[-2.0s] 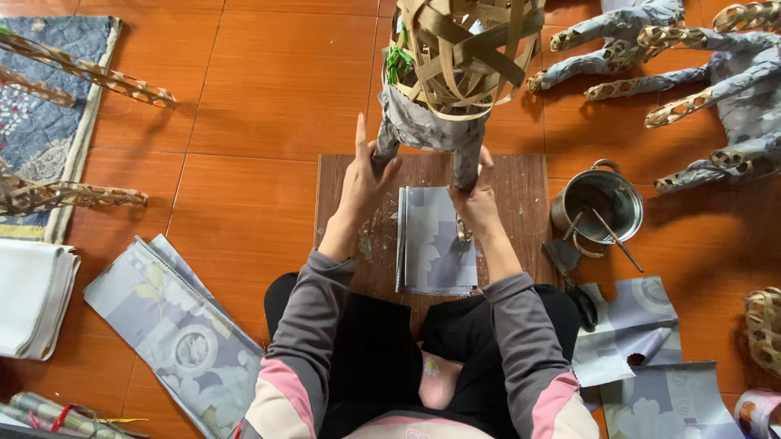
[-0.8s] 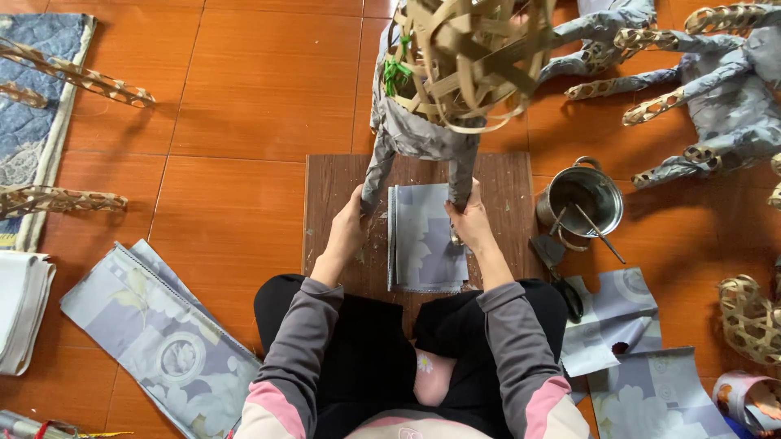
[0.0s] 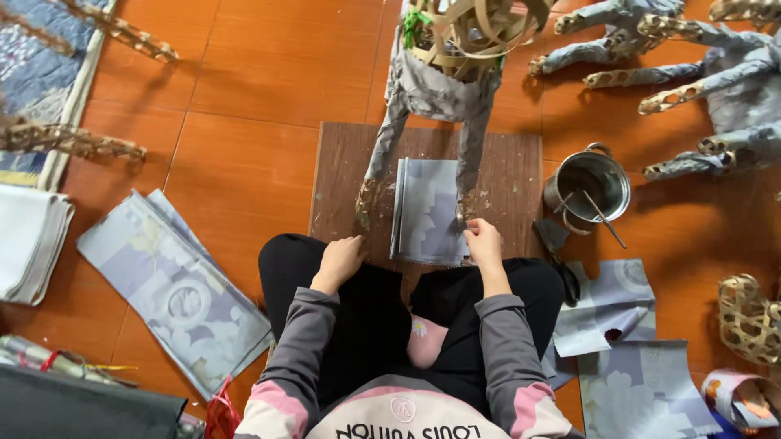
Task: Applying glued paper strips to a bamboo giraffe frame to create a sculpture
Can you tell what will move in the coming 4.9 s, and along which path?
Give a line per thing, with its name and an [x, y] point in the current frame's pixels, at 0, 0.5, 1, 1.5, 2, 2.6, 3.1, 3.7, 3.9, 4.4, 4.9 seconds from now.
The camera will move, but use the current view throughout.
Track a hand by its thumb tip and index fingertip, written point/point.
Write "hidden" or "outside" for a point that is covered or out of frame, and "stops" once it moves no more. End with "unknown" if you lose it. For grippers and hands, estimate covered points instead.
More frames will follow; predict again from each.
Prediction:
partly papered bamboo giraffe: [447, 67] [447, 67] [444, 69] [449, 76] [452, 66] [459, 71] [450, 71] [418, 88] [393, 100] [402, 94] [439, 57]
left hand: [366, 252]/[365, 241] [371, 190]/[359, 157] [386, 181]/[381, 143] [383, 182]/[379, 144] [382, 182]/[378, 146] [381, 185]/[377, 159] [368, 192]/[364, 154] [375, 219]/[360, 196] [364, 228]/[366, 224] [367, 220]/[352, 209] [380, 214]/[365, 179]
right hand: [464, 233]/[466, 224] [463, 204]/[495, 178] [450, 186]/[464, 168] [453, 189]/[467, 170] [422, 153]/[423, 134] [405, 97]/[373, 53] [394, 182]/[380, 166] [467, 135]/[474, 124] [445, 121]/[473, 87] [448, 131]/[474, 98] [479, 228]/[480, 219]

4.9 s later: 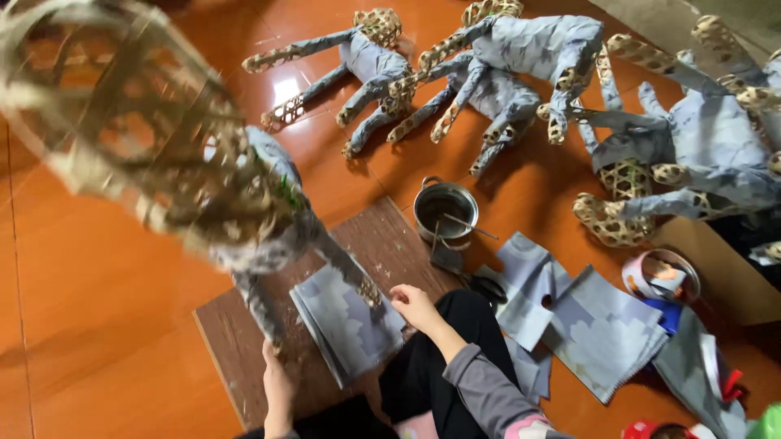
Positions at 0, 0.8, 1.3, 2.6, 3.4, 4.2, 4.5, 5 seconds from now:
partly papered bamboo giraffe: [250, 219] [253, 216] [219, 246] [201, 211] [207, 210] [262, 212] [262, 212] [269, 220]
left hand: [305, 356]/[269, 336] [289, 365]/[270, 351] [262, 321]/[224, 307] [218, 264]/[214, 210] [211, 252]/[238, 210] [234, 330]/[218, 314] [277, 355]/[248, 329] [275, 340]/[259, 324]
right hand: [393, 303]/[389, 295] [346, 214]/[336, 188] outside [37, 6]/[72, 28] [37, 9]/[69, 33] [311, 190]/[303, 183] [338, 291]/[330, 252] [333, 278]/[329, 255]

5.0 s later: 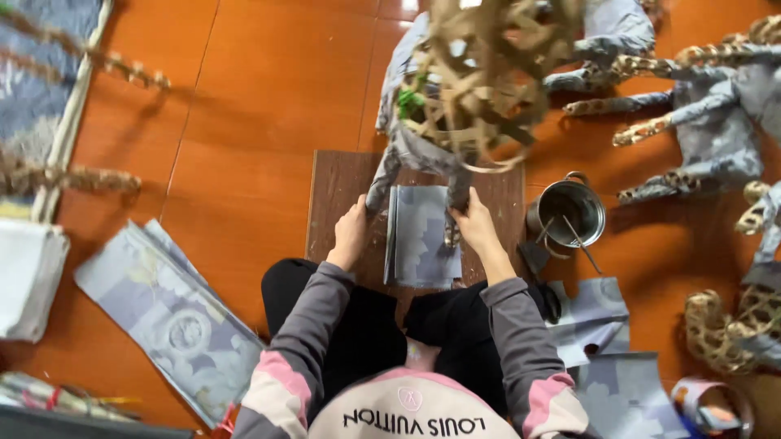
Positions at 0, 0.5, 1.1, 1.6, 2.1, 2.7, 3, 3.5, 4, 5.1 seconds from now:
partly papered bamboo giraffe: [442, 128] [436, 125] [435, 124] [421, 98] [551, 121] [647, 152] outside outside hidden hidden
notched grey paper sheet with pale floral panel: [588, 320] [588, 320] [588, 320] [588, 320] [588, 320] [588, 320] [588, 320] [588, 320] [588, 320] [598, 336]
left hand: [369, 218]/[366, 199] [374, 215]/[372, 194] [374, 220]/[370, 193] [350, 215]/[340, 188] [432, 262]/[430, 220] [452, 243]/[459, 213] [366, 256]/[364, 240] [406, 283]/[409, 265] [426, 321]/[435, 299] [407, 316]/[413, 294]
right hand: [449, 208]/[457, 187] [444, 210]/[456, 187] [438, 215]/[452, 187] [426, 205]/[434, 182] [442, 233]/[470, 211] [488, 220]/[506, 204] [597, 97]/[600, 102] [531, 198]/[532, 186] [565, 329]/[557, 336] [565, 366]/[563, 362]

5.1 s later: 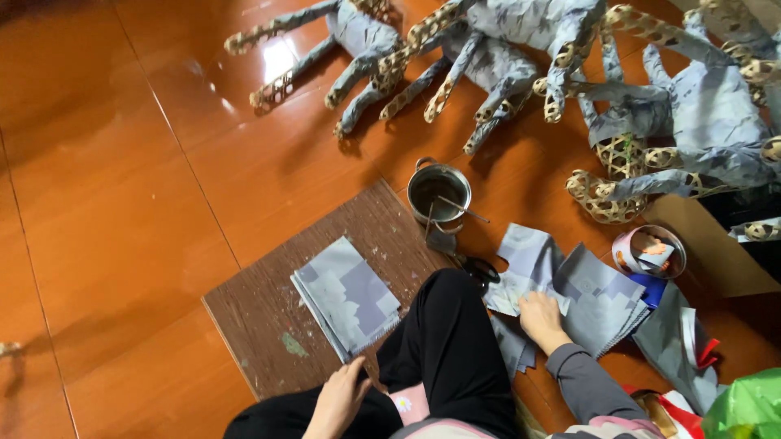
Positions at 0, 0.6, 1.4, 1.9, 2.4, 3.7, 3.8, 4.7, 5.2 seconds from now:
notched grey paper sheet with pale floral panel: [527, 268] [570, 243] [521, 278] [359, 305] [348, 311] [335, 309] [333, 309] [313, 301] [319, 303]
notched grey patterned paper sheet: hidden [574, 266] [562, 269] [539, 279] stops
pair of glue chopsticks: [461, 209] [461, 209] [461, 209] [461, 209] [461, 209] [435, 220] [431, 217] [417, 218] [416, 228]
left hand: [371, 382]/[363, 359] [369, 384]/[366, 365] [374, 389]/[370, 382] [353, 355]/[349, 349] [318, 342]/[321, 342] [317, 349]/[311, 342] [311, 349]/[306, 343] [300, 337]/[298, 333] [307, 343]/[298, 336]
right hand: [527, 309]/[524, 306] [593, 239]/[597, 232] [536, 280]/[533, 285] [348, 367]/[343, 360] [396, 236]/[391, 220] [443, 242]/[449, 242] [436, 244]/[438, 238] [420, 249]/[413, 242] [420, 253]/[415, 249]

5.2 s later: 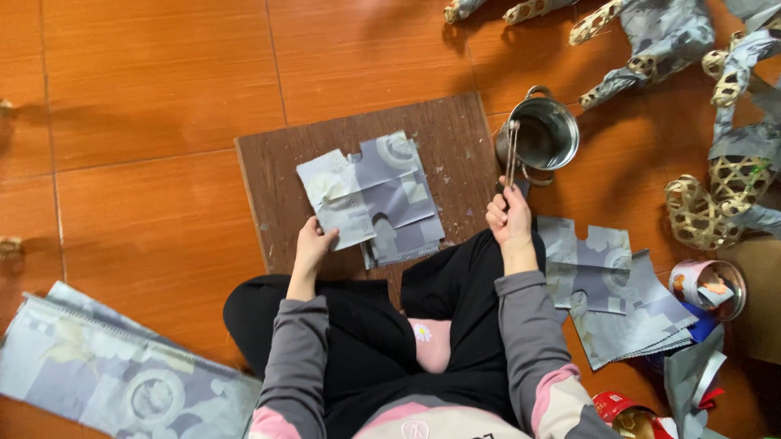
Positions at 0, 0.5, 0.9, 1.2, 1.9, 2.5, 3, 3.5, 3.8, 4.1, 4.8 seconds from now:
pair of glue chopsticks: [510, 156] [401, 197] [395, 218] [409, 236] [405, 180] [340, 188] [351, 263] [379, 214] [373, 224] [361, 193] [548, 150]
right hand: [506, 185]/[502, 178] [435, 236]/[419, 209] [405, 268]/[408, 241] [430, 284]/[429, 257] [421, 230]/[419, 204] [368, 226]/[357, 199] [383, 302]/[372, 277] [400, 245]/[398, 235] [398, 240]/[394, 228] [392, 224]/[382, 208] [554, 156]/[560, 139]

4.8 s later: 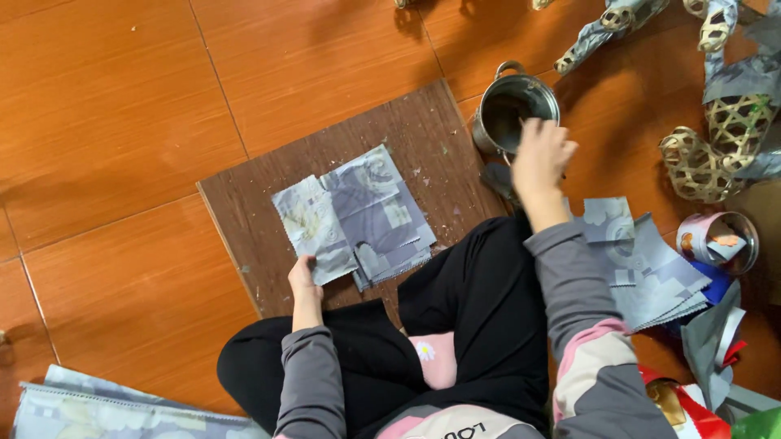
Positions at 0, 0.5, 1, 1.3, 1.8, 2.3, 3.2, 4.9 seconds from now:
pair of glue chopsticks: [525, 132] [535, 150] [535, 150] [535, 150] [535, 150] [535, 150] [535, 150] hidden
left hand: [317, 255]/[316, 257] [318, 252]/[316, 255] [315, 252]/[314, 256] [315, 254]/[313, 257] [315, 255]/[314, 259] [317, 254]/[316, 259] [324, 255]/[325, 253] outside
right hand: [529, 142]/[533, 124] [454, 155]/[460, 123] [394, 206]/[372, 186] [423, 164]/[423, 152] [445, 143]/[464, 123] [442, 145]/[456, 126] [404, 239]/[392, 224] unknown

